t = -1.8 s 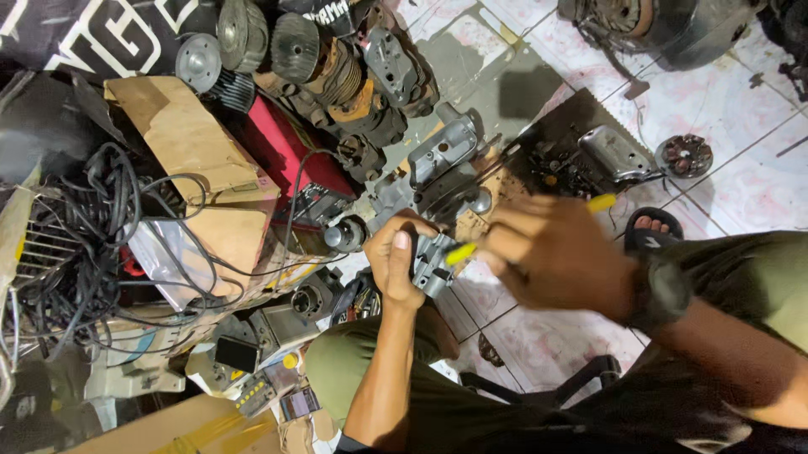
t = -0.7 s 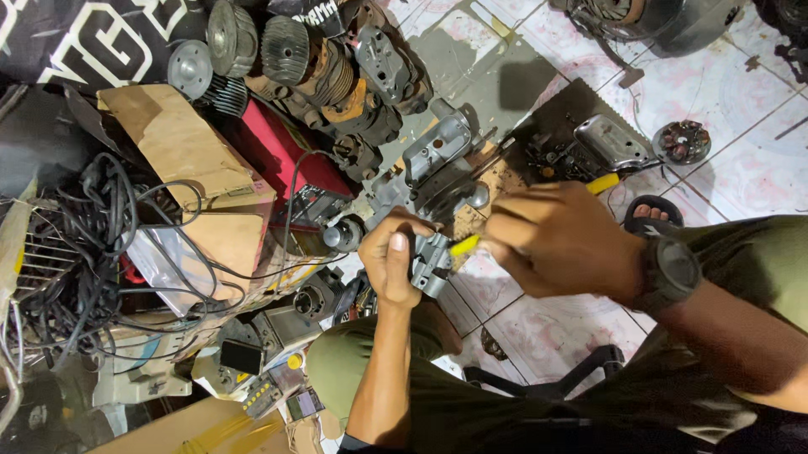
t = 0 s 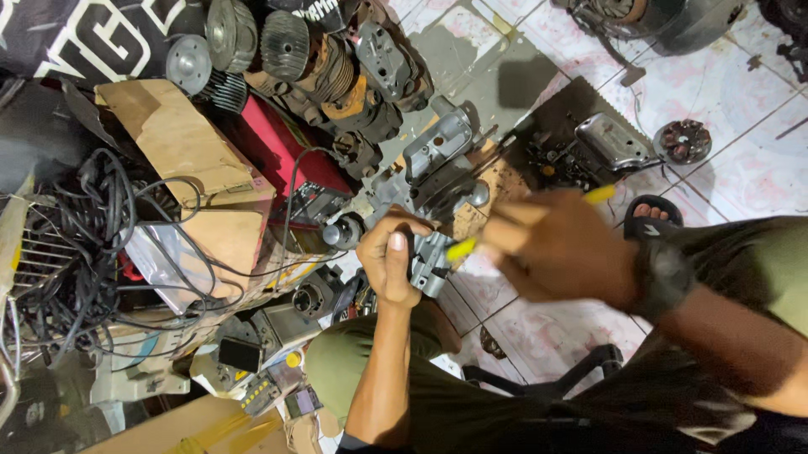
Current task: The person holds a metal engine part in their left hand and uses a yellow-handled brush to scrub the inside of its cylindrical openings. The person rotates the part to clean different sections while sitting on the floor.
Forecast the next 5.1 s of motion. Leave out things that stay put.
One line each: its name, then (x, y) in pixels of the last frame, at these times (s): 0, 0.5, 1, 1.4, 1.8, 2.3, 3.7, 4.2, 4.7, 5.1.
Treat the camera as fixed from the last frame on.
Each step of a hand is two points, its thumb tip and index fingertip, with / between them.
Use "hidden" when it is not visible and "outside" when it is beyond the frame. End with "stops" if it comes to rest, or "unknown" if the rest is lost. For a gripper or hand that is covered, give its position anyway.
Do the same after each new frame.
grey metal engine part: (431, 262) (430, 262) (427, 261) (427, 260) (427, 255) (428, 259) (441, 234) (435, 216) (443, 221) (442, 216)
yellow-handled brush: (467, 247) (459, 260) (455, 262) (454, 262) (465, 232) (477, 199) (512, 215) (511, 206) (498, 267) (516, 248)
left hand: (398, 233)/(429, 235) (396, 232)/(429, 235) (393, 233)/(426, 236) (392, 231)/(426, 233) (388, 230)/(424, 230) (391, 232)/(425, 234) (405, 231)/(361, 187) (391, 202)/(419, 168) (407, 196)/(446, 175) (404, 192)/(436, 175)
right hand: (488, 253)/(503, 251) (482, 269)/(493, 267) (473, 264)/(490, 267) (479, 266)/(491, 261) (485, 240)/(497, 239) (496, 212)/(503, 213) (472, 227)/(495, 218) (472, 207)/(471, 175) (487, 246)/(463, 234) (522, 250)/(480, 218)

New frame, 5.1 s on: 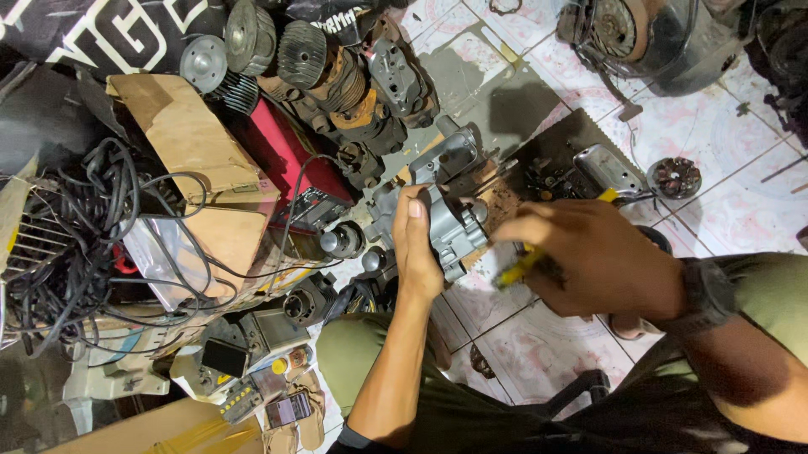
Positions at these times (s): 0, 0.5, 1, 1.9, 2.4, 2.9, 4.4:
yellow-handled brush: (521, 266) (495, 239) (480, 244) (506, 221) (499, 225) (490, 232) (472, 247)
left hand: (417, 204)/(446, 191) (416, 199)/(439, 183) (423, 198)/(439, 195) (412, 200)/(432, 196) (429, 201)/(437, 171) (411, 193)/(435, 179) (405, 196)/(422, 204)
right hand: (526, 268)/(489, 235) (508, 241)/(512, 234) (491, 247)/(501, 245) (515, 221)/(517, 216) (514, 217)/(516, 221) (503, 228)/(512, 232) (486, 240)/(500, 249)

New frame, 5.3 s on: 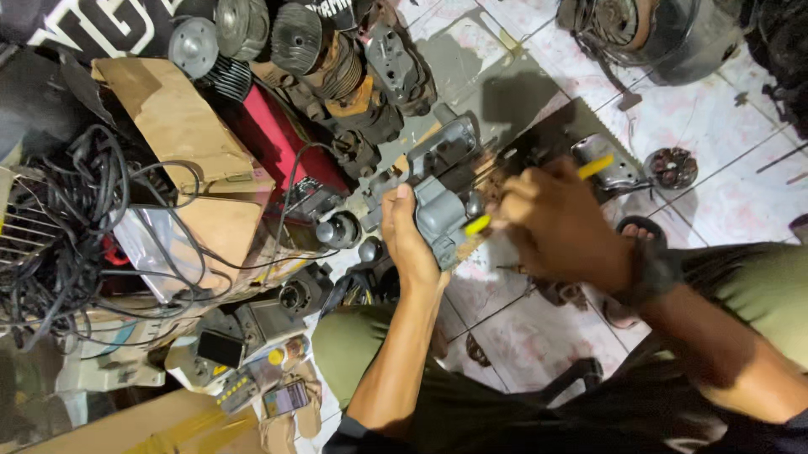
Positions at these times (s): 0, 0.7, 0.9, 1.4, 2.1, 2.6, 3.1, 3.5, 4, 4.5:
yellow-handled brush: (481, 224) (479, 227) (465, 246) (469, 234) (466, 239) (476, 239) (474, 236) (462, 252) (471, 246) (462, 258)
left hand: (402, 184)/(420, 199) (396, 171)/(424, 197) (394, 182)/(420, 196) (391, 182)/(408, 177) (386, 192)/(406, 179) (380, 195)/(406, 167) (409, 190)/(422, 172) (399, 182)/(420, 173) (402, 189)/(418, 170) (399, 191)/(417, 171)
right hand: (504, 228)/(511, 227) (492, 221)/(497, 224) (480, 242)/(484, 246) (482, 233)/(498, 235) (483, 238)/(499, 243) (489, 234)/(491, 230) (487, 230)/(487, 234) (477, 246)/(480, 254) (485, 242)/(490, 246) (473, 257)/(489, 258)

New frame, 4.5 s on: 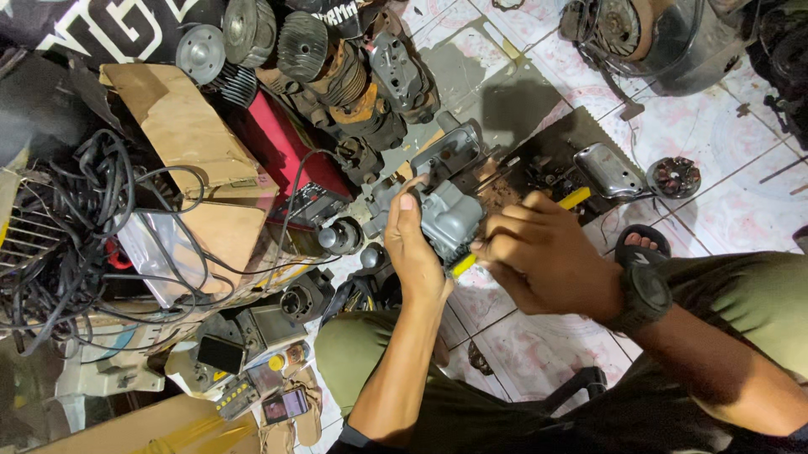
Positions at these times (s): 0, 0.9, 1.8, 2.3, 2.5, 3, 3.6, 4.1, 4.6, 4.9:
grey metal engine part: (449, 221) (430, 219) (426, 218) (424, 217) (422, 216) (419, 218) (431, 211) (472, 217) (467, 210) (469, 211)
yellow-handled brush: (467, 262) (482, 237) (475, 239) (471, 248) (475, 237) (483, 224) (492, 221) (516, 208) (486, 238) (472, 236)
left hand: (403, 195)/(421, 175) (380, 185)/(412, 171) (379, 196)/(405, 184) (380, 192)/(403, 184) (381, 192)/(409, 184) (372, 200)/(408, 192) (383, 204)/(440, 192) (450, 187)/(480, 194) (442, 180)/(486, 200) (449, 180)/(475, 197)
right hand: (478, 261)/(494, 263) (495, 239)/(495, 233) (487, 236)/(498, 242) (487, 245)/(504, 260) (491, 231)/(507, 243) (498, 223)/(515, 233) (482, 231)/(476, 209) (515, 211)/(504, 192) (488, 244)/(497, 243) (478, 242)/(492, 261)

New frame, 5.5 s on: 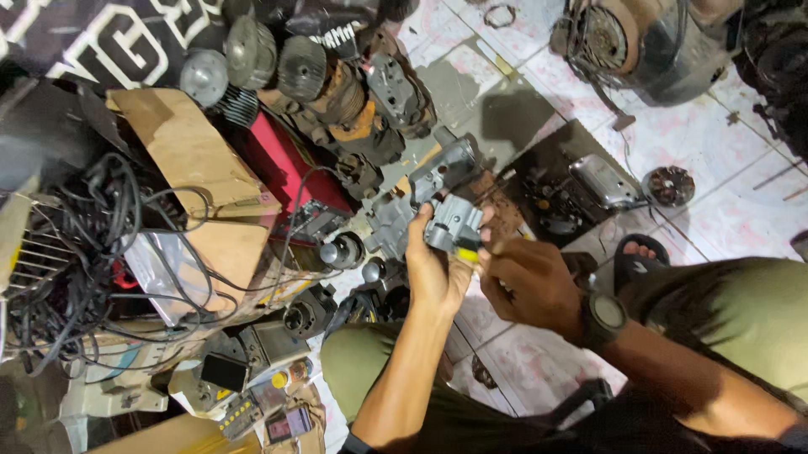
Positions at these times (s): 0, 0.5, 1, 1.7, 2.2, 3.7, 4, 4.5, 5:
grey metal engine part: (453, 224) (448, 225) (443, 220) (431, 224) (420, 221) (415, 229) (412, 227) stops
yellow-handled brush: (471, 256) (463, 257) (461, 251) (468, 258) (479, 246) (472, 250) (477, 240) (467, 255) (484, 240)
left hand: (428, 202)/(473, 207) (422, 205)/(467, 206) (420, 200)/(452, 201) (411, 214)/(407, 189) (415, 211)/(391, 202) (416, 220)/(392, 219) (413, 222)/(390, 221) (411, 224)/(388, 224) (399, 227)/(382, 228)
right hand: (483, 263)/(494, 279) (473, 259)/(479, 273) (474, 259)/(478, 268) (481, 260)/(482, 270) (494, 250)/(484, 242) (489, 251)/(483, 252) (492, 243)/(494, 244) (487, 257)/(484, 259) (493, 244)/(499, 247)

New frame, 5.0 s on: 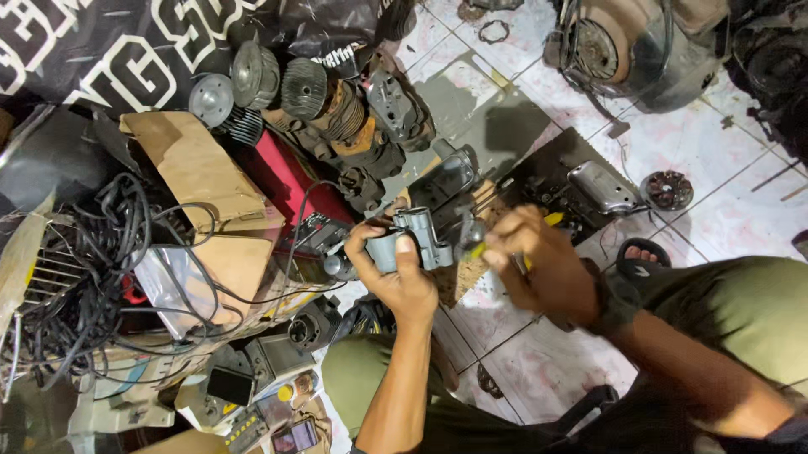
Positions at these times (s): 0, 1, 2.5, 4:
grey metal engine part: (409, 245) (413, 246) (424, 241) (435, 241)
yellow-handled brush: (481, 250) (479, 249) (446, 273) (439, 277)
left hand: (398, 239)/(382, 241) (397, 240)/(384, 237) (389, 231)/(406, 219) (402, 227)/(416, 214)
right hand: (490, 254)/(496, 256) (488, 254)/(490, 250) (457, 279)/(463, 277) (454, 280)/(455, 279)

